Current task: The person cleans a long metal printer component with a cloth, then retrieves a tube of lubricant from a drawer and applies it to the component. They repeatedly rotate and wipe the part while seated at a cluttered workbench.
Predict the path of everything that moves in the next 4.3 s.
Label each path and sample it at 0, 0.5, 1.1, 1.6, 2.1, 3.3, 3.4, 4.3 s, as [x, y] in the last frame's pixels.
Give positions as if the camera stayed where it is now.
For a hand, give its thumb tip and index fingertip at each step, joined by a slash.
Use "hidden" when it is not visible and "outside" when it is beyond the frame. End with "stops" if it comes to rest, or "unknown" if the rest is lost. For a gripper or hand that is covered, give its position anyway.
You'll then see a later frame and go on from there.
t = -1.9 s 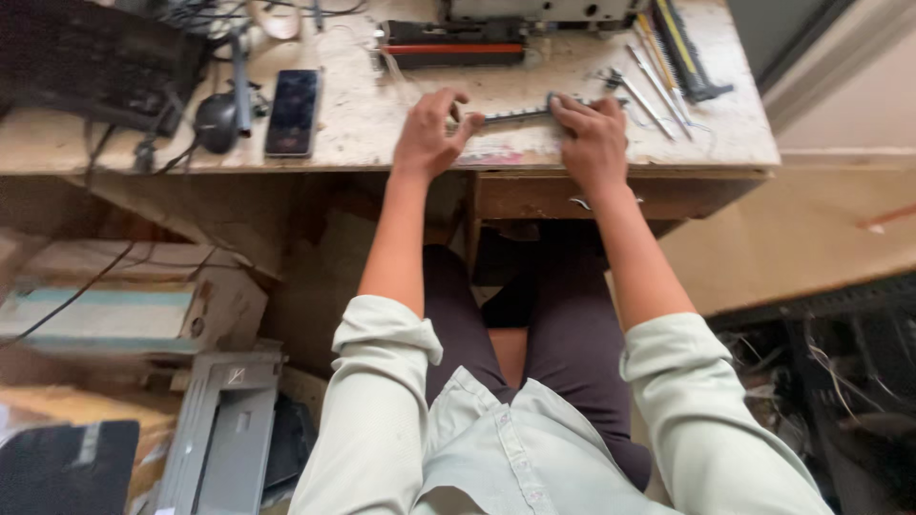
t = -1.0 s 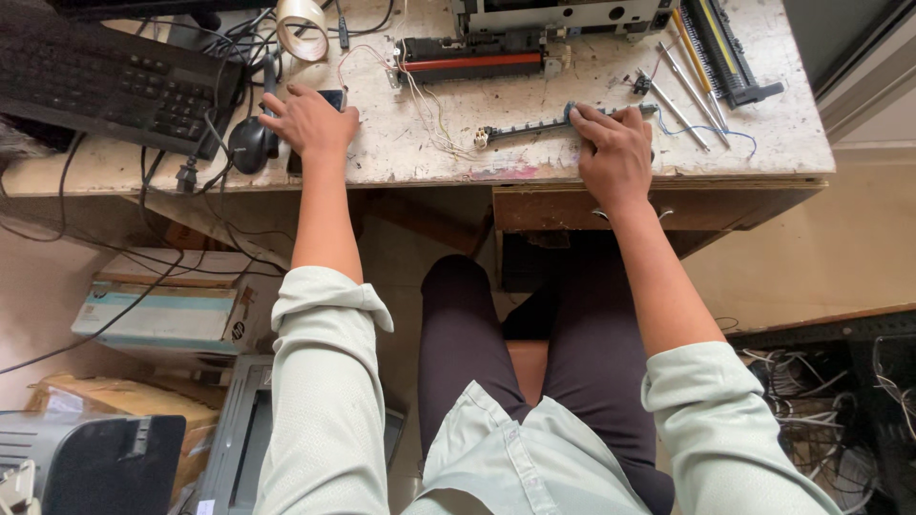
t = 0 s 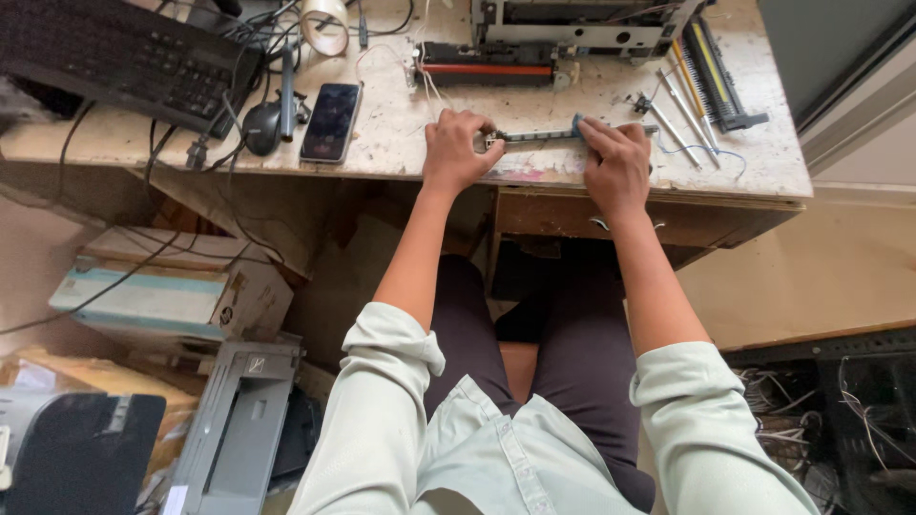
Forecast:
blue-gray cloth: [580, 126] [502, 123] [609, 117] [563, 126] [573, 116] [505, 123] [509, 125] [499, 115]
left hand: [498, 145]/[488, 135] [508, 157]/[495, 131] [505, 164]/[496, 139] [501, 159]/[492, 139] [506, 163]/[496, 143] [502, 152]/[492, 135] stops
right hand: [590, 143]/[578, 121] [514, 139]/[503, 122] [621, 126]/[606, 118] [566, 143]/[554, 124] [580, 127]/[571, 114] [514, 155]/[520, 109] [516, 162]/[519, 117] [506, 138]/[500, 112]

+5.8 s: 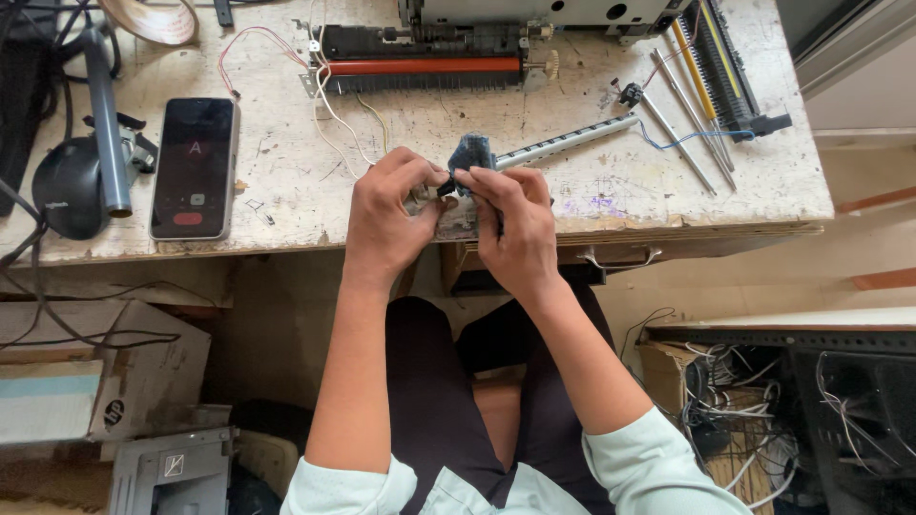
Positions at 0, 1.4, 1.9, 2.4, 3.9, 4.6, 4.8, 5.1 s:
long metal printer component: [535, 150] [539, 148] [536, 148] [540, 144] [515, 155] [523, 157] stops
blue-gray cloth: [472, 154] [480, 146] [514, 137] [489, 136] [699, 116] [602, 129] [602, 134] [609, 141]
left hand: [444, 201]/[438, 181] [445, 195]/[449, 183] [454, 201]/[446, 183] [448, 200]/[439, 176] [425, 166]/[420, 158] [420, 155]/[421, 167] stops
right hand: [481, 192]/[477, 166] [495, 203]/[464, 147] [529, 170]/[515, 134] [500, 204]/[471, 145] [684, 160]/[669, 116] [602, 173]/[592, 133] [601, 156]/[592, 136] [608, 151]/[601, 129]

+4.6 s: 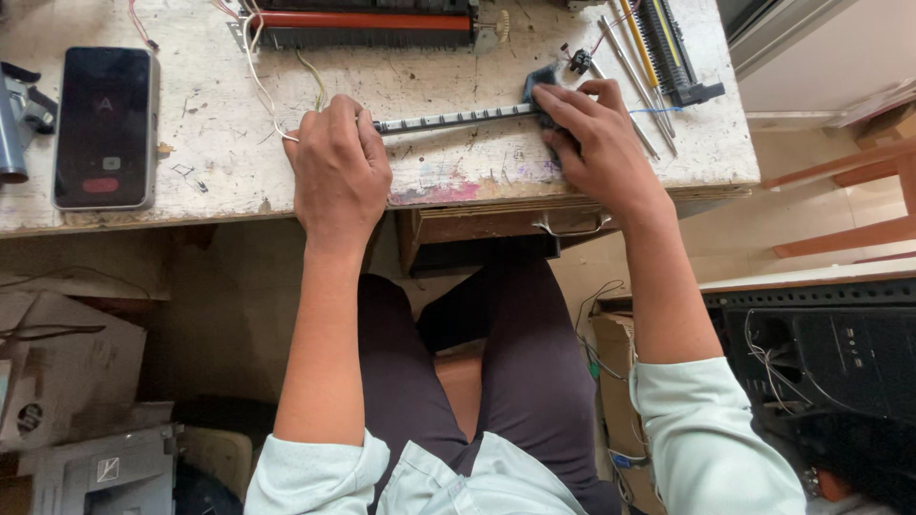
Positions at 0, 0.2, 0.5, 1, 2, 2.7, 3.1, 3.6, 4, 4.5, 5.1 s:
long metal printer component: [469, 116] [475, 117] [474, 116] [471, 114] [458, 121] [459, 127] [460, 129] [466, 134] [478, 134] [474, 135] [479, 121]
blue-gray cloth: [544, 89] [544, 96] [551, 103] [582, 70] [537, 71] [556, 72] [543, 80] [571, 62] [422, 87] [448, 91] [412, 88]
left hand: [363, 113]/[365, 126] [363, 112]/[367, 130] [366, 112]/[365, 125] [364, 115]/[364, 128] [366, 115]/[367, 129] [369, 103]/[353, 112] [361, 100]/[346, 110] [373, 92]/[359, 117] [393, 95]/[361, 130] [390, 165]/[361, 125] [391, 151]/[374, 112]
right hand: [546, 134]/[535, 93] [544, 118]/[535, 97] [550, 113]/[543, 92] [562, 64]/[586, 56] [540, 115]/[539, 105] [548, 93]/[546, 66] [524, 126]/[534, 109] [540, 103]/[553, 96] [400, 147]/[407, 131] [425, 122]/[433, 113] [405, 139]/[403, 127]

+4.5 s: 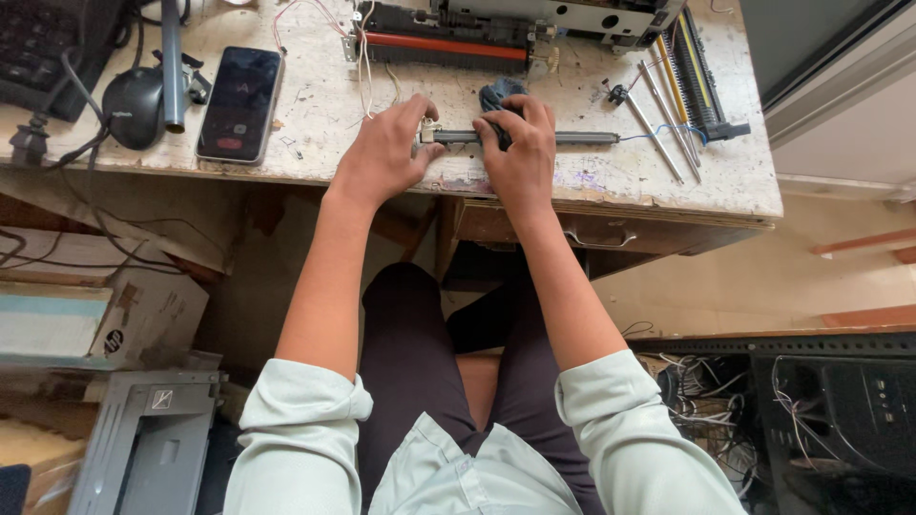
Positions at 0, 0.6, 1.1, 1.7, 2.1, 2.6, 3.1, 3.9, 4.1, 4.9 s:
long metal printer component: [518, 137] [523, 125] [511, 124] [516, 125] [519, 123] [521, 126] [507, 126] [518, 123] [527, 121] [519, 126]
blue-gray cloth: [501, 100] [472, 94] [479, 87] [479, 95] [496, 94] [497, 96] [544, 80] [476, 76] [482, 89] [603, 99]
left hand: [446, 154]/[428, 120] [449, 144]/[440, 112] [446, 148]/[437, 116] [450, 147]/[440, 117] [450, 147]/[441, 115] [451, 148]/[442, 117] [448, 145]/[436, 119] [450, 131]/[433, 121] stops
right hand: [479, 123]/[486, 117] [461, 134]/[461, 123] [470, 131]/[469, 125] [476, 133]/[474, 122] [491, 128]/[492, 120] [488, 128]/[492, 125] [518, 106]/[524, 96] [471, 134]/[461, 103] [484, 151]/[467, 111] [586, 141]/[586, 94]

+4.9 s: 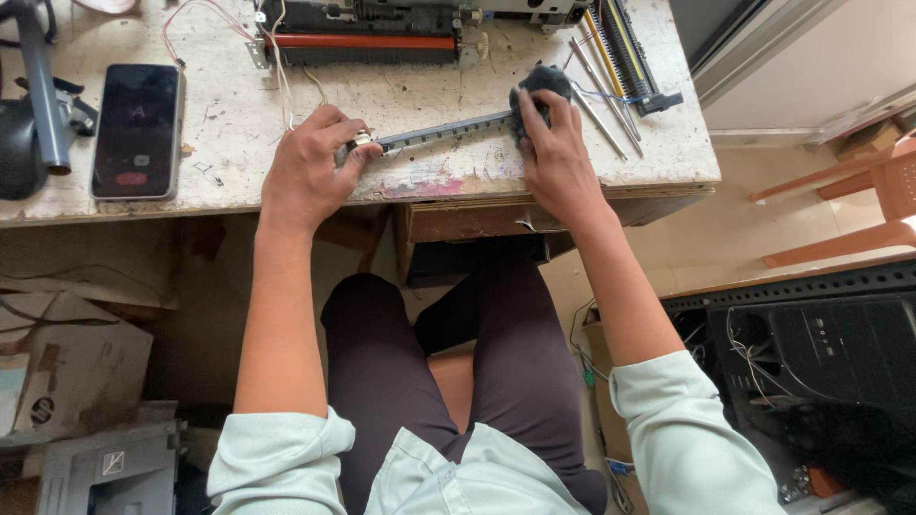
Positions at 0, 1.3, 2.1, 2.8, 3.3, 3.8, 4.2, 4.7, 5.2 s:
long metal printer component: [458, 129] [460, 128] [463, 127] [457, 129] [458, 131] [463, 131] [457, 110] [443, 103] [438, 106]
blue-gray cloth: [541, 92] [575, 75] [583, 98] [550, 105] [535, 117] [429, 139] [425, 104] [404, 161] outside
left hand: [385, 149]/[364, 132] [385, 157]/[367, 132] [385, 156]/[361, 132] [362, 116]/[342, 162] [362, 118]/[343, 167] [356, 111]/[342, 153] [347, 106]/[339, 149] stops
right hand: [530, 137]/[523, 88] [573, 97]/[556, 81] [568, 112]/[569, 103] [552, 104]/[546, 94] [529, 137]/[523, 117] [436, 175]/[417, 148] [413, 121]/[407, 87] [419, 139]/[415, 130] outside

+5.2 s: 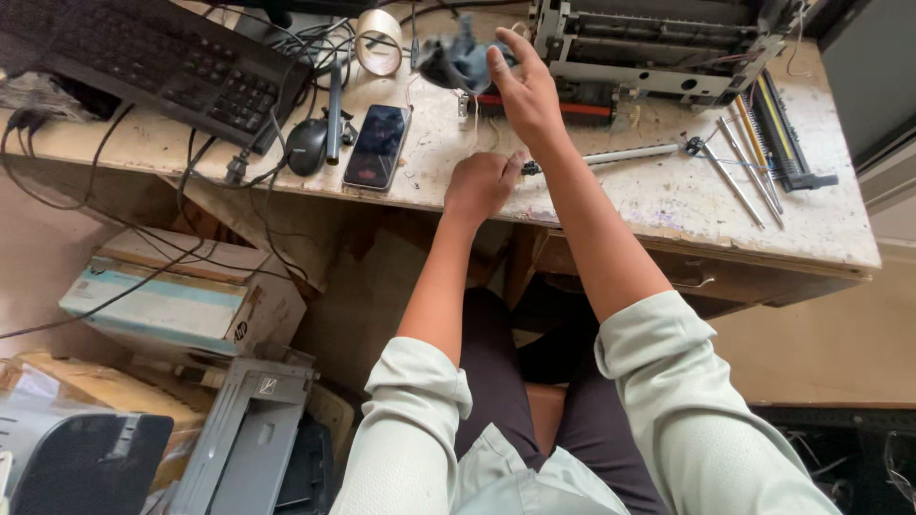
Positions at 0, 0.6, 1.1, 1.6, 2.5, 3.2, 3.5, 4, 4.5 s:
blue-gray cloth: [458, 61] [458, 85] stops
wooden drawer: [673, 275] [681, 277] [694, 298] [709, 323] stops
blue and white lubricant tube: hidden hidden hidden [615, 247] [615, 247] [615, 247] [608, 245] [648, 244] [742, 166]
left hand: [523, 150]/[511, 179] [532, 152]/[514, 182] [531, 148]/[507, 182] [528, 154]/[509, 187] [540, 163]/[514, 167] [537, 164]/[525, 158] [539, 163]/[526, 162] [538, 167]/[526, 162] [537, 149]/[527, 147]
right hand: [495, 51]/[502, 33] [667, 269]/[674, 274] [661, 340]/[677, 344] [722, 283]/[733, 290] [600, 251]/[630, 263] [599, 255]/[616, 250] [590, 255]/[617, 250] [669, 205]/[668, 209] [702, 161]/[725, 148]

